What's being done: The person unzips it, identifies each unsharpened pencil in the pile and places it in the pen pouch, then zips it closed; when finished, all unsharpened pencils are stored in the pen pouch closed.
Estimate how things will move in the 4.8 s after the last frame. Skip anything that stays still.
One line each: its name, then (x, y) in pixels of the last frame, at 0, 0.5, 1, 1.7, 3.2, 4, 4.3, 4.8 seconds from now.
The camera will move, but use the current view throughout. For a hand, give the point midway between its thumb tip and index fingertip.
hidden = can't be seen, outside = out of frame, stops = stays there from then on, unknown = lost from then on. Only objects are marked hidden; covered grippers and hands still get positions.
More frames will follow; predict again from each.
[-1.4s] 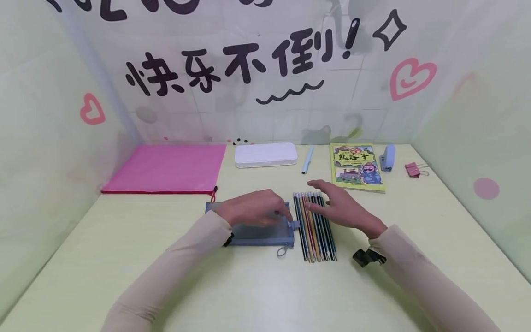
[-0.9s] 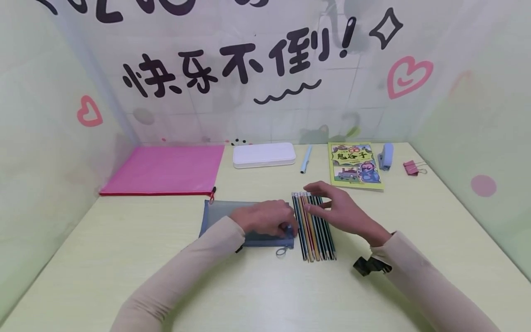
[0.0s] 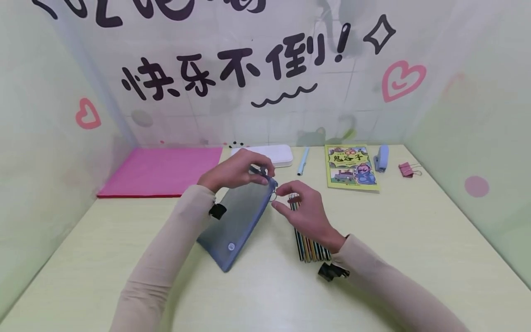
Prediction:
blue mesh pen pouch: (237, 219) (242, 219) (244, 212) (246, 208) (244, 212) (251, 205) (248, 205) (246, 211)
left hand: (272, 181) (271, 171) (262, 160) (254, 153) (262, 158) (236, 179) (234, 176) (250, 189)
right hand: (276, 199) (269, 186) (265, 189) (264, 219) (258, 203) (275, 209) (275, 215) (287, 214)

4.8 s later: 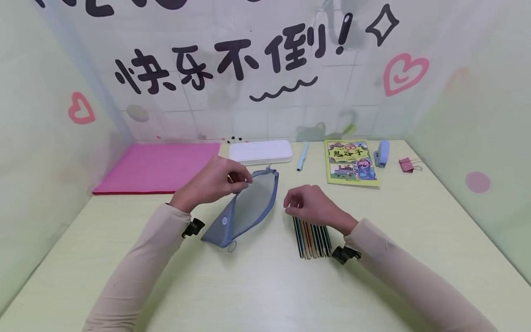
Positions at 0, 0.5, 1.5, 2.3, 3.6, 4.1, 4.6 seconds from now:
black striped unsharpened pencil: (296, 227) (293, 226) (288, 212) (267, 193) (264, 192) hidden hidden
left hand: (249, 186) (250, 188) (251, 183) (256, 179) (261, 177) (255, 178) (255, 180)
right hand: (287, 212) (290, 219) (283, 201) (269, 182) (262, 190) (286, 189) (303, 219)

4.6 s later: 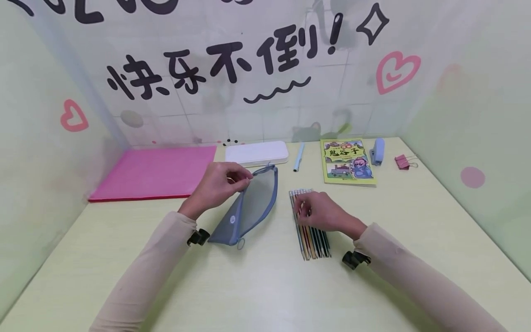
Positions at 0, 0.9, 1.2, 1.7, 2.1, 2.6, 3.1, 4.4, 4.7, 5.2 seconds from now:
tan unsharpened pencil: (301, 226) (297, 228) (296, 225) (280, 192) (267, 191) (259, 197) hidden hidden hidden hidden
teal sharpened pencil: (297, 225) (286, 225) (287, 230) stops
right hand: (300, 220) (293, 223) (289, 218) (279, 186) (267, 185) (258, 197) (260, 199) (307, 217) (303, 220) (301, 221)

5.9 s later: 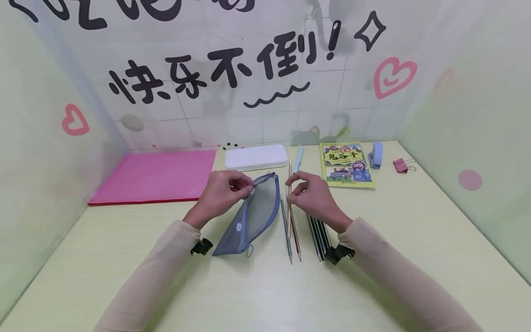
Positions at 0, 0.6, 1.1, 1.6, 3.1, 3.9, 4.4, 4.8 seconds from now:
yellow unsharpened pencil: (290, 196) (266, 197) (263, 203) hidden hidden hidden hidden hidden
dark unsharpened pencil: (317, 229) (317, 229) (317, 229) (317, 229) (313, 228) (288, 202) (269, 202) (267, 204)
teal sharpened pencil: (314, 229) (314, 229) (314, 229) (314, 229) (303, 226) stops
right hand: (288, 193) (266, 192) (261, 205) (296, 194) (304, 220) (288, 194) (270, 194) (266, 201)

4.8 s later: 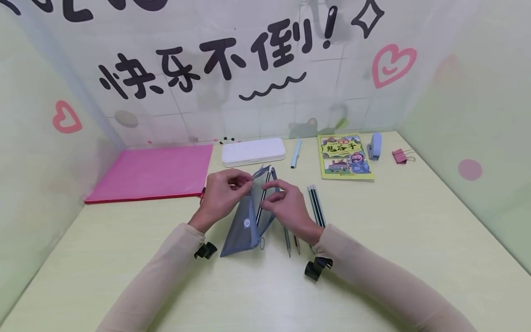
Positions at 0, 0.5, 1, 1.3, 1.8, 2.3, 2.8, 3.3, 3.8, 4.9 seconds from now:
dark unsharpened pencil: (320, 222) (320, 222) (320, 222) (320, 222) (319, 221) (317, 222) (291, 203) (272, 194) (261, 198) hidden
teal sharpened pencil: hidden hidden (316, 220) (316, 220) (312, 219) (305, 219) stops
teal sharpened pencil: hidden hidden (323, 220) (323, 220) (324, 224) (331, 228) (326, 211) stops
right hand: (262, 196) (263, 198) (305, 197) (318, 212) (315, 216) (312, 215) (289, 199) (271, 188) (259, 201) (260, 248)

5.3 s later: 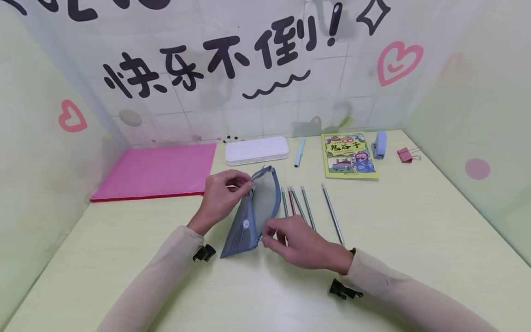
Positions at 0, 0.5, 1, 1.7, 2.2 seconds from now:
left hand: (252, 183) (255, 234) (255, 247) (242, 265) (223, 263)
right hand: (264, 245) (263, 232) (258, 230) (273, 190) (297, 174)

